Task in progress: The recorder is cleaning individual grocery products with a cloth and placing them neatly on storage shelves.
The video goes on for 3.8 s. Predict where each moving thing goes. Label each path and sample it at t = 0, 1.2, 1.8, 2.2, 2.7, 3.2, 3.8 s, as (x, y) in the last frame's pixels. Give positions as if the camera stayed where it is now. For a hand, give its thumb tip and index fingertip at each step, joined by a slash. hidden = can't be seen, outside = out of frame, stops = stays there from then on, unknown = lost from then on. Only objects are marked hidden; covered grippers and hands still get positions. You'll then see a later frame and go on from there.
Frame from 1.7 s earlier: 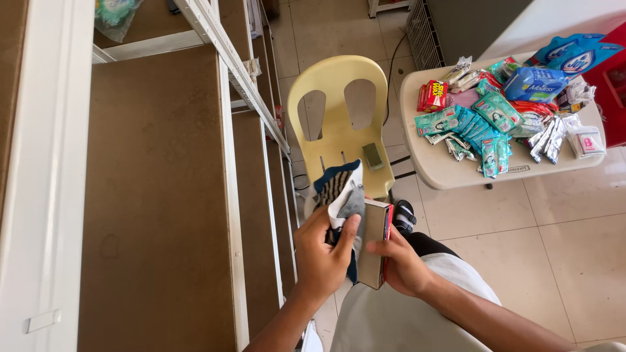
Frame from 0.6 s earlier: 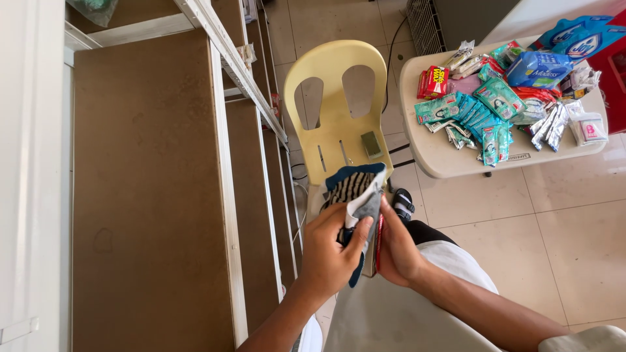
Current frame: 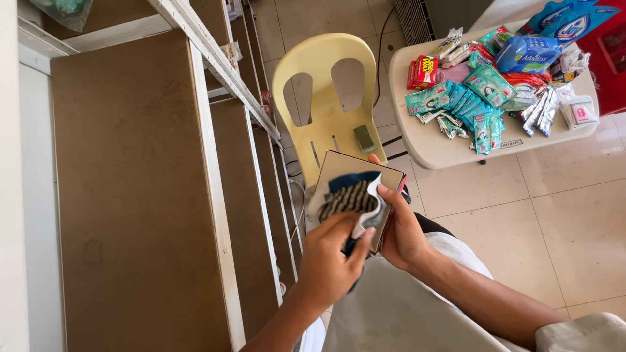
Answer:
striped blue, white and grey cloth: (347, 203) (338, 197) (343, 200) (314, 175) (367, 202) (269, 204) (286, 213)
flat red Tiger box with cardboard back: (364, 196) (371, 201) (369, 217) (359, 228) (346, 187) (397, 181) (352, 189)
left hand: (368, 231)/(366, 223) (352, 230)/(352, 217) (356, 231)/(357, 216) (335, 200)/(332, 189) (384, 236)/(384, 224) (233, 199)/(243, 184) (268, 189)/(288, 188)
right hand: (381, 192)/(371, 160) (392, 207)/(380, 160) (383, 218)/(369, 172) (369, 218)/(354, 181) (406, 187)/(375, 160) (434, 177)/(408, 176) (376, 202)/(374, 171)

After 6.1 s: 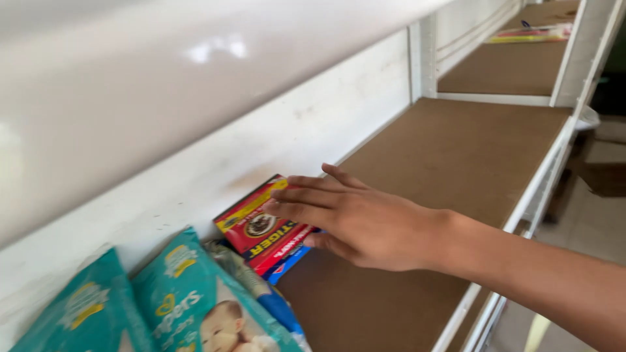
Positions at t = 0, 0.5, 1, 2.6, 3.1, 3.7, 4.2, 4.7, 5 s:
striped blue, white and grey cloth: hidden hidden hidden hidden hidden outside (571, 326) (592, 314) (599, 313)
right hand: (316, 246)/(275, 215) outside outside (625, 331)/outside outside outside outside outside/(610, 335) outside/(607, 334)

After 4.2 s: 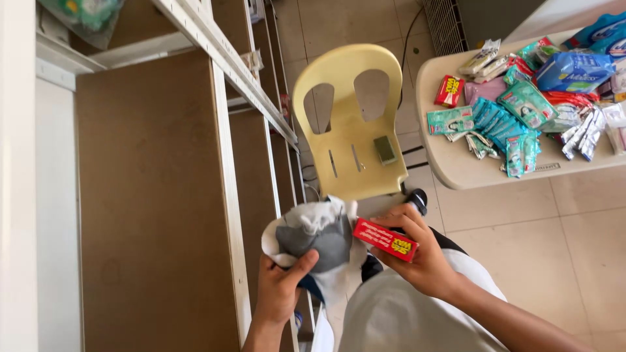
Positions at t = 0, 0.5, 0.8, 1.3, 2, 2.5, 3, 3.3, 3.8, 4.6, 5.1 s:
striped blue, white and grey cloth: (313, 240) (310, 237) (315, 231) (327, 239) (324, 239) (332, 239) (337, 243) (350, 252) (338, 245) (311, 227) (324, 228)
red Star Wax box: (385, 241) (346, 266) (346, 263) (359, 266) (359, 267) (362, 267) (366, 269) (367, 270) (369, 273) (356, 250) (362, 250)
left hand: (311, 257)/(301, 228) (322, 256)/(320, 251) (324, 252)/(323, 253) (344, 266)/(344, 260) (345, 268)/(344, 261) (349, 269)/(346, 260) (353, 274)/(352, 263) (363, 283)/(362, 273) (357, 277)/(352, 266) (323, 248)/(320, 233) (338, 251)/(336, 243)
right hand: (372, 253)/(373, 225) (353, 281)/(335, 237) (358, 273)/(335, 233) (362, 273)/(346, 244) (359, 274)/(347, 245) (358, 270)/(348, 253) (359, 272)/(353, 259) (358, 271)/(354, 260) (354, 270)/(349, 258) (379, 233)/(349, 215) (373, 243)/(347, 211)

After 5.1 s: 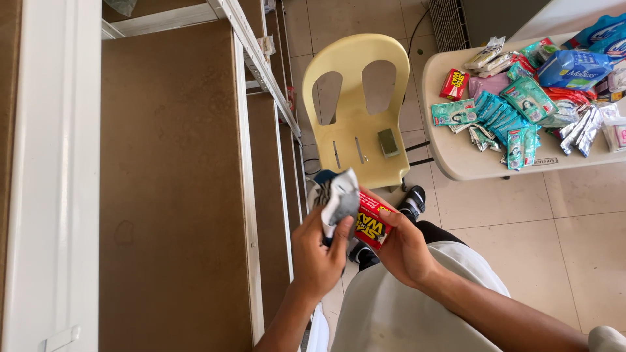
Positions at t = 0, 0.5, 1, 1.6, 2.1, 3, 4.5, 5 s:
striped blue, white and grey cloth: (335, 198) (331, 199) (334, 200) (353, 211) (359, 219) (351, 209) (320, 198) (327, 199)
red Star Wax box: (371, 219) (366, 224) (368, 231) (379, 237) (381, 234) (383, 227) (356, 239) (361, 220)
left hand: (348, 220)/(345, 214) (342, 216)/(340, 213) (352, 221)/(350, 215) (373, 237)/(371, 230) (374, 243)/(371, 236) (371, 237)/(367, 227) (337, 208)/(335, 216) (338, 213)/(334, 211)
right hand: (381, 216)/(355, 190) (383, 209)/(353, 192) (382, 213)/(354, 199) (382, 212)/(359, 211) (383, 212)/(357, 206) (386, 203)/(358, 186) (352, 263)/(350, 221) (362, 235)/(366, 213)

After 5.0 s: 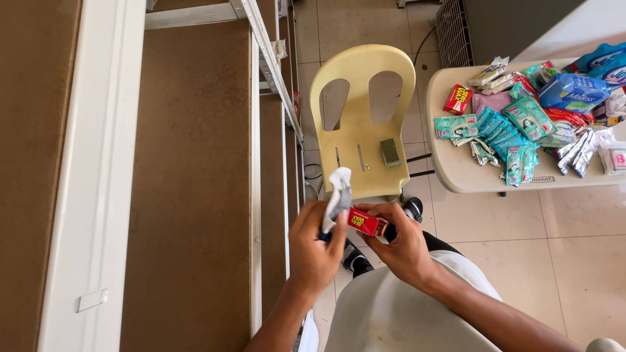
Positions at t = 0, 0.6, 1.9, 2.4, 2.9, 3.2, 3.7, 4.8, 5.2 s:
striped blue, white and grey cloth: (335, 198) (341, 198) (332, 199) (341, 193) (341, 191) (343, 189) (353, 219) (357, 222) (338, 196)
red Star Wax box: (365, 223) (370, 225) (369, 227) (369, 230) (370, 232) (371, 229) (378, 215) (381, 214) (371, 229)
left hand: (345, 213)/(341, 211) (354, 217)/(351, 213) (336, 204)/(332, 206) (359, 218)/(354, 213) (351, 215)/(348, 205) (352, 220)/(351, 204) (365, 226)/(361, 224) (369, 234)/(368, 227) (351, 209)/(345, 219)
right hand: (364, 238)/(370, 216) (370, 237)/(374, 217) (372, 232)/(387, 206) (376, 214)/(363, 195) (375, 220)/(361, 199) (376, 216)/(361, 198) (384, 207)/(376, 183) (387, 209)/(383, 179) (377, 215)/(371, 187)

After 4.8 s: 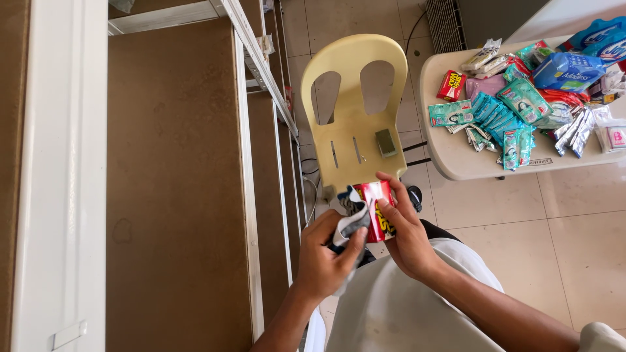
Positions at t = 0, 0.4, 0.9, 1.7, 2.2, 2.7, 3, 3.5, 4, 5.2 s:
striped blue, white and grey cloth: (350, 220) (330, 195) (364, 210) (340, 196) (356, 203) (361, 204) (338, 192) (305, 190) (344, 197) (334, 187)
red Star Wax box: (377, 210) (367, 226) (383, 224) (369, 222) (366, 218) (363, 215) (361, 213) (357, 206) (369, 224) (355, 223)
left hand: (363, 231)/(362, 225) (344, 207)/(338, 217) (372, 241)/(374, 231) (352, 232)/(355, 207) (361, 237)/(364, 213) (369, 238)/(374, 217) (337, 205)/(337, 199) (317, 203)/(317, 201) (354, 220)/(357, 206) (333, 205)/(339, 200)
right hand: (381, 204)/(377, 174) (371, 212)/(365, 183) (383, 204)/(369, 185) (377, 201)/(363, 190) (385, 199)/(375, 190) (387, 198)/(375, 192) (380, 197)/(364, 189) (374, 201)/(365, 198) (376, 203)/(378, 205) (369, 218)/(366, 198)

